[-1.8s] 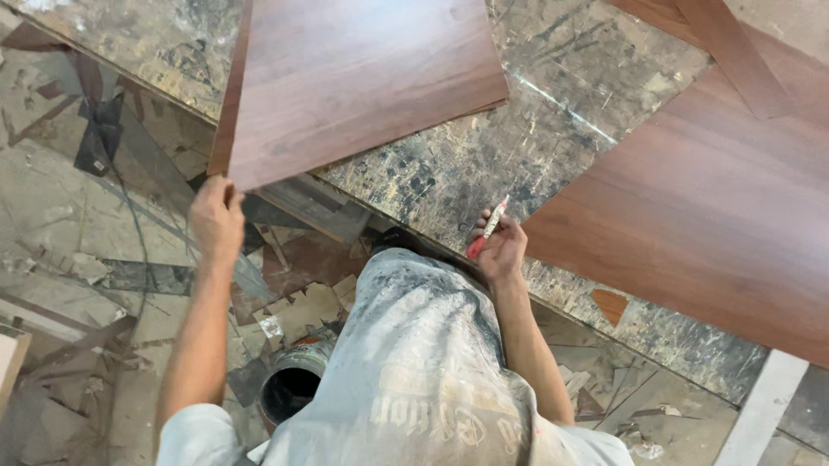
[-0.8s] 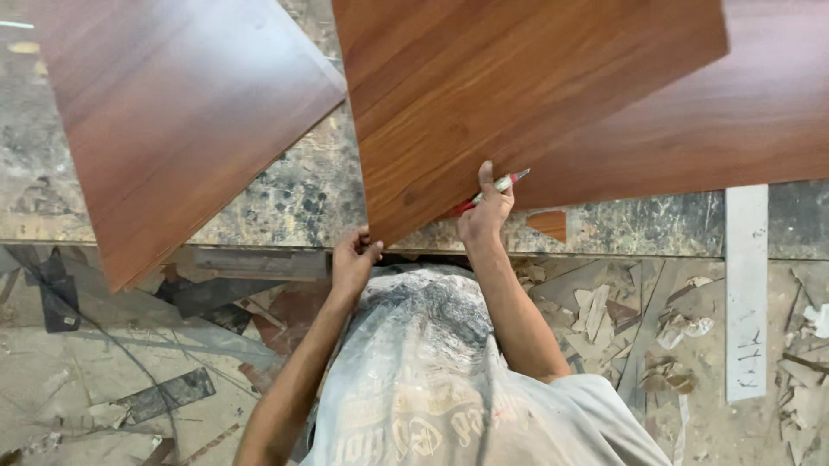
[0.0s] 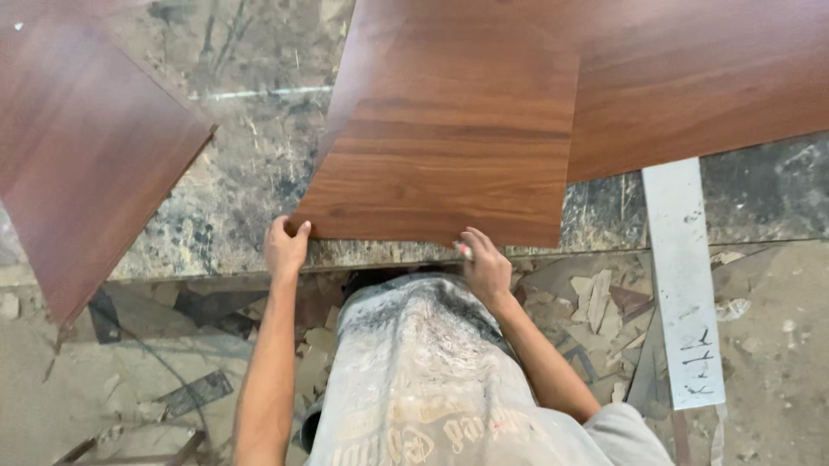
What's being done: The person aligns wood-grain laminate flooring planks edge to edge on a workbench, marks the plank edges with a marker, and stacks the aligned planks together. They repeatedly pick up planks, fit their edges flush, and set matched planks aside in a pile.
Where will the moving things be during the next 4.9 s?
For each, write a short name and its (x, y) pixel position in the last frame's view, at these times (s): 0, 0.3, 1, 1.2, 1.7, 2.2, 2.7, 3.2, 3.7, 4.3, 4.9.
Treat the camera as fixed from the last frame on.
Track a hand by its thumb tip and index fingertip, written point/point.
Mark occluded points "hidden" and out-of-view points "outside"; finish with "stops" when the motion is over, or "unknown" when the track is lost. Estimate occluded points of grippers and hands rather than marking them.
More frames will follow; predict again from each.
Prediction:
trapezoid wood-grain laminate piece: (447, 116) (437, 128) (403, 154) (403, 154) (395, 139) (401, 135) (399, 132) (399, 134) (409, 140) (398, 154) (404, 139)
red and white marker pen: (465, 251) (566, 200) (547, 233) (555, 235) (545, 197) stops
left hand: (309, 220)/(287, 215) (319, 208)/(301, 212) (280, 256)/(268, 248) (291, 268)/(267, 248) (289, 269)/(264, 248) (280, 265)/(265, 246) (278, 263)/(267, 250) (275, 268)/(267, 254) (276, 277)/(265, 258) (267, 281)/(261, 264) (272, 273)/(265, 254)
right hand: (471, 249)/(468, 233) (561, 194)/(584, 183) (536, 226)/(543, 220) (542, 229)/(539, 226) (525, 195)/(531, 193) (533, 199)/(535, 198) (535, 199)/(537, 198) (532, 200)/(536, 202) (530, 204)/(535, 206) stops

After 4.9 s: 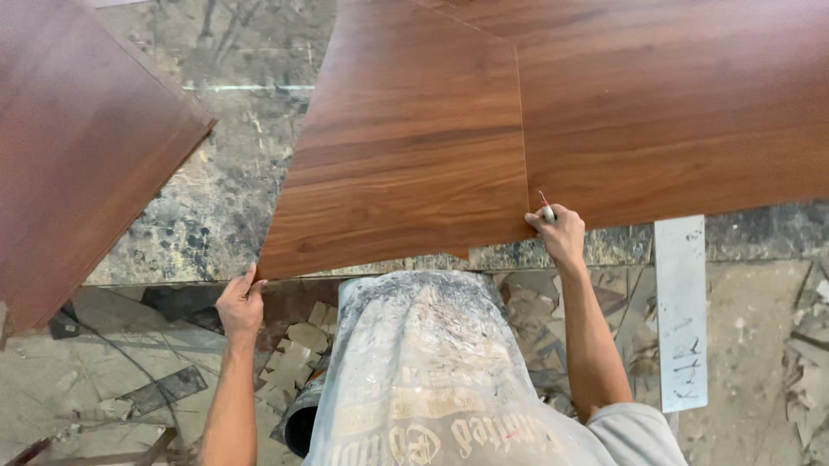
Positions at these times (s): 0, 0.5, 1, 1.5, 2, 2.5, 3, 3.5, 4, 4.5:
trapezoid wood-grain laminate piece: (408, 142) (407, 140) (406, 138) (408, 138) (408, 149) (407, 171) (412, 172) (409, 163) (410, 168) (409, 159)
red and white marker pen: (548, 212) (548, 211) (550, 211) (548, 211) (548, 215) (556, 217) (467, 264) (481, 260) (476, 272) (498, 330)
small orange-brown laminate scrap: (461, 254) (461, 254) (461, 254) (461, 254) (461, 254) (461, 254) (460, 256) (460, 258) (459, 260) (478, 294)
right hand: (529, 215)/(539, 221) (530, 214)/(538, 219) (530, 214)/(539, 220) (530, 214)/(540, 220) (530, 219)/(540, 222) (539, 220)/(550, 226) (460, 260)/(479, 255) (470, 265)/(477, 268) (458, 263)/(472, 264) (474, 311)/(484, 299)

